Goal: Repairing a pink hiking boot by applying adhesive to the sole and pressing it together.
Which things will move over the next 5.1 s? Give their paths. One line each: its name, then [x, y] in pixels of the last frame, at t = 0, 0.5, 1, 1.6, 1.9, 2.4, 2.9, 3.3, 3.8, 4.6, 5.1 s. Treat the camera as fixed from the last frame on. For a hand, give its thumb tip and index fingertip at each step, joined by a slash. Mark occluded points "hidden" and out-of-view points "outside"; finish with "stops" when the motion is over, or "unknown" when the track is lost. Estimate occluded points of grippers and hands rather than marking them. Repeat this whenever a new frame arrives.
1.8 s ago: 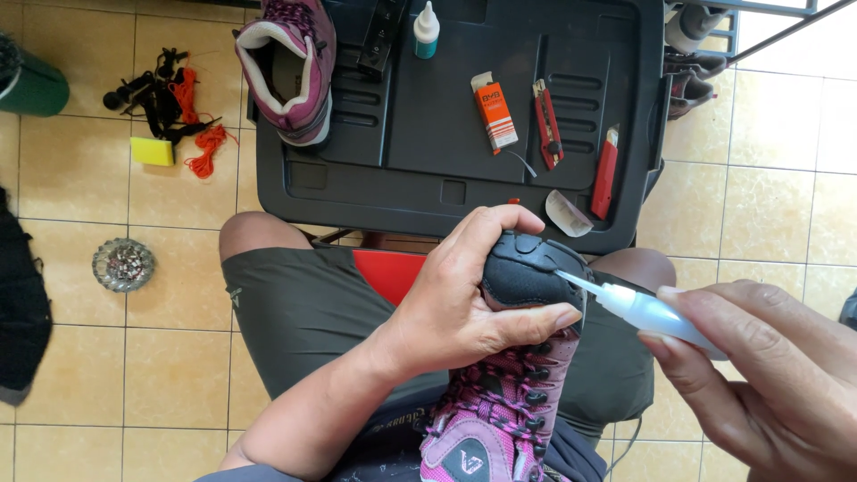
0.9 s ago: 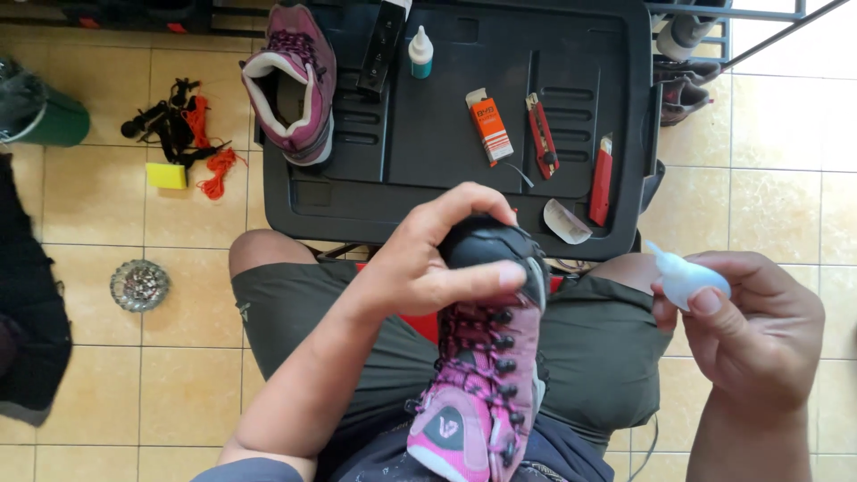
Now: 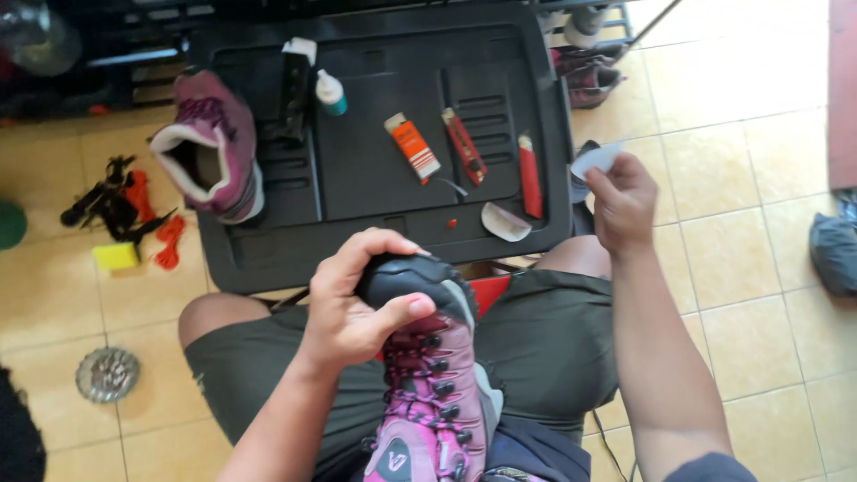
pink hiking boot with black toe cap: [431, 382] [453, 359] [457, 360] [448, 409] [436, 456] outside outside outside [421, 479] stops
small white glue bottle with thin nozzle: [595, 162] [565, 161] stops
left hand: [426, 301]/[409, 249] [441, 284]/[421, 241] [463, 286]/[443, 236] [467, 339]/[434, 291] [462, 399]/[431, 346] [432, 457]/[407, 392] outside/[393, 439] [434, 446]/[407, 385] [448, 425]/[419, 372] stops
right hand: [588, 169]/[604, 162] [552, 163]/[567, 166] [553, 164]/[570, 166] [527, 250]/[529, 232] [452, 394]/[467, 338] [436, 419]/[453, 381] [426, 456]/[448, 419] [445, 407]/[458, 370] [454, 394]/[467, 357] stops

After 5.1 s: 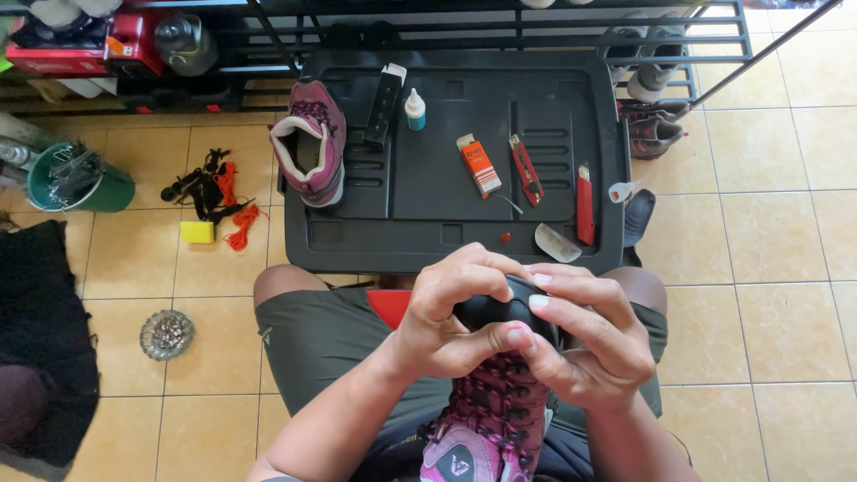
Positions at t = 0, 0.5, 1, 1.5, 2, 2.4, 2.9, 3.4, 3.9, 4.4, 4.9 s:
pink hiking boot with black toe cap: [494, 392] [493, 391] [492, 379] [498, 375] [507, 374] [521, 360] [518, 367] [516, 366] [517, 370] [517, 364] [513, 355]
left hand: [527, 336]/[505, 301] [524, 332]/[505, 298] [525, 336]/[500, 222] [517, 318]/[515, 255] [535, 311]/[518, 239] [505, 253]/[515, 230] [530, 238]/[527, 258] [520, 233]/[518, 259] [516, 243]/[516, 267] [511, 281]/[529, 245] [522, 299]/[523, 238]
right hand: [524, 335]/[541, 304] [522, 331]/[537, 303] [519, 326]/[548, 278] [520, 322]/[535, 257] [537, 300]/[550, 263] [578, 280]/[577, 247] [591, 295]/[588, 258] [592, 295]/[589, 257] [597, 301]/[593, 262] [616, 285]/[609, 253] [599, 269]/[589, 243]

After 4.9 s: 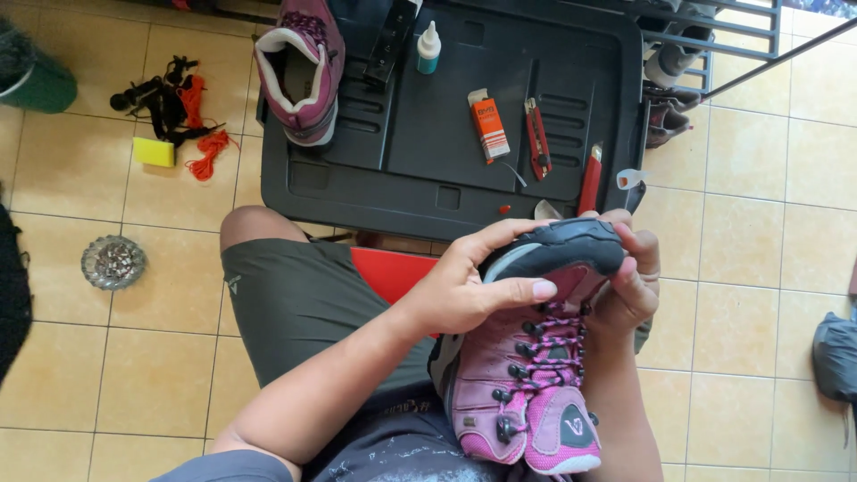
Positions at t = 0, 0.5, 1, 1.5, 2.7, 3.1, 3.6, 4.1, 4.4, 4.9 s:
pink hiking boot with black toe cap: [522, 345] [520, 326] [515, 322] [499, 323] [509, 379] [515, 385] [514, 380] [508, 374] stops
left hand: [548, 289]/[557, 220] [484, 305]/[519, 291] [489, 305]/[516, 291] [516, 241]/[514, 175] [547, 311]/[547, 264] [548, 315]/[565, 276] [549, 309]/[556, 264] [546, 297]/[553, 254] stops
right hand: [627, 265]/[623, 235] [605, 244]/[602, 221] [584, 226]/[579, 214] [548, 220]/[546, 199] [553, 300]/[560, 267] [555, 304]/[555, 279] [562, 297]/[564, 261] [553, 285]/[550, 258] stops

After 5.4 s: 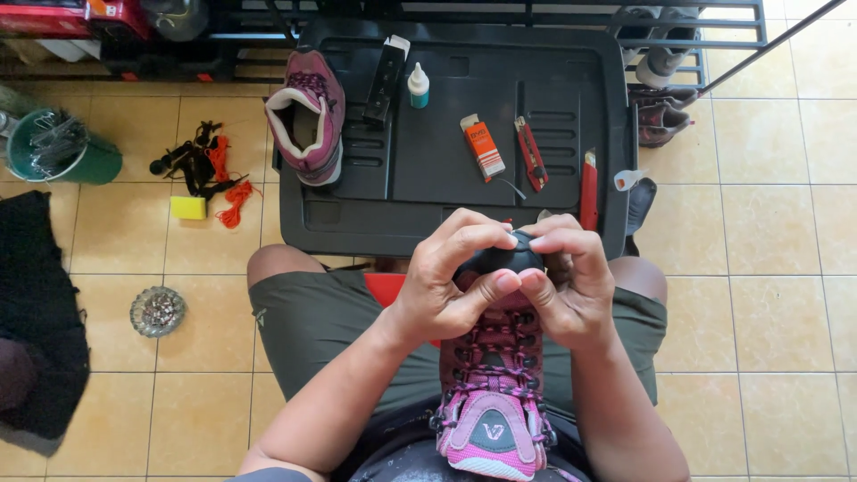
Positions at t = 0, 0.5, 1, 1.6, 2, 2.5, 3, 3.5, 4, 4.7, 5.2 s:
pink hiking boot with black toe cap: [491, 356] [494, 357] [495, 359] [489, 351] [489, 349] [488, 352] [482, 336] [480, 325] [479, 341] [488, 346] [497, 351]
left hand: [514, 278]/[516, 243] [518, 278]/[528, 247] [518, 280]/[531, 252] [513, 282]/[526, 244] [516, 280]/[528, 244] [513, 277]/[529, 242] [497, 255]/[498, 230] [478, 234]/[484, 216] [505, 294]/[484, 245] [511, 298]/[491, 256] [531, 307]/[509, 263]
right hand: [526, 273]/[534, 247] [532, 271]/[535, 252] [533, 276]/[537, 255] [520, 278]/[528, 247] [521, 273]/[521, 249] [520, 273]/[519, 251] [517, 276]/[527, 218] [506, 273]/[528, 230] [507, 318]/[547, 261] [563, 312]/[541, 258] [564, 273]/[523, 221]

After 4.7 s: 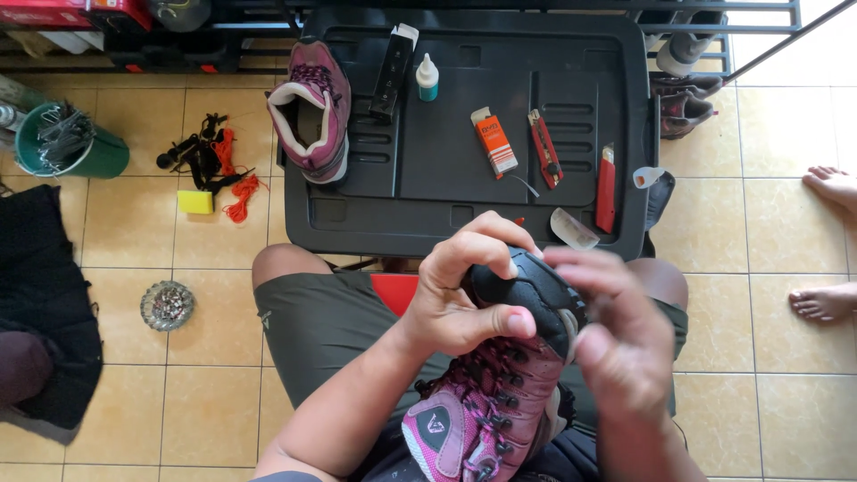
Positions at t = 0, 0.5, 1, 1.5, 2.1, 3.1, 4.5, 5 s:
pink hiking boot with black toe cap: [503, 375] [517, 382] [515, 384] [518, 362] [517, 364] [517, 368] [544, 316] [500, 232]
left hand: [530, 326]/[508, 277] [552, 336]/[528, 286] [558, 334]/[534, 283] [544, 304]/[514, 212] [545, 305]/[521, 235] [543, 299]/[530, 261] [511, 298]/[528, 261] [457, 233]/[464, 202]
right hand: [586, 339]/[562, 275] [588, 295]/[542, 235] [581, 287]/[547, 233] [572, 260]/[533, 217] [572, 260]/[534, 218] [576, 259]/[535, 219] [601, 230]/[605, 178] [513, 329]/[514, 258]

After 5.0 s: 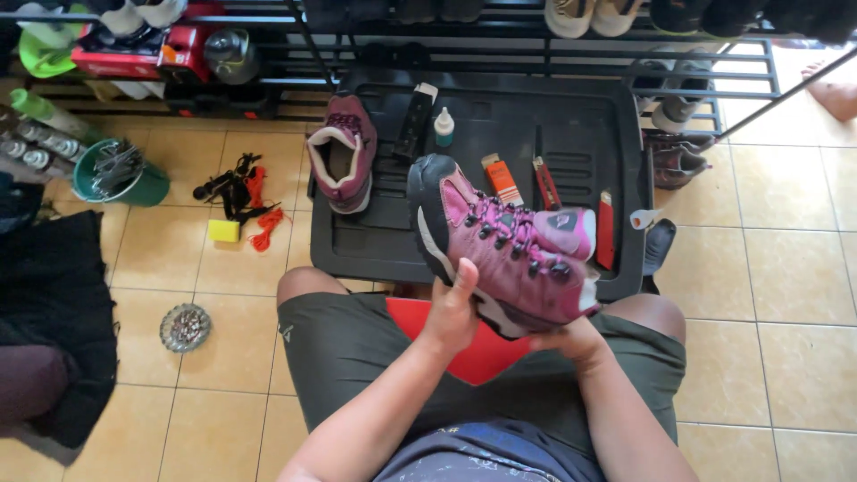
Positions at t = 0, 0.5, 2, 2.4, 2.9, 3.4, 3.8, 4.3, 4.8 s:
pink hiking boot with black toe cap: [506, 254] [536, 255] [529, 246] [390, 254] [356, 222] [349, 231] [323, 233] stops
pink hiking boot with black toe cap: [343, 153] [343, 153] [426, 246] [428, 241] [429, 236] [489, 240] [555, 302] [556, 312] [545, 310]
left hand: [469, 251]/[476, 226] [475, 258]/[427, 184] [455, 290]/[450, 263] [382, 261]/[368, 240] [341, 220]/[328, 225] [338, 235]/[299, 235] [424, 260]/[408, 207] [491, 259]/[482, 230] [485, 281]/[459, 241]
right hand: [518, 352]/[519, 286] [547, 333]/[547, 270] [567, 305]/[573, 245] [410, 338]/[437, 247] [426, 286]/[443, 259] [513, 284]/[528, 264] [613, 359]/[617, 338] [608, 391]/[629, 370] [591, 389]/[613, 345]

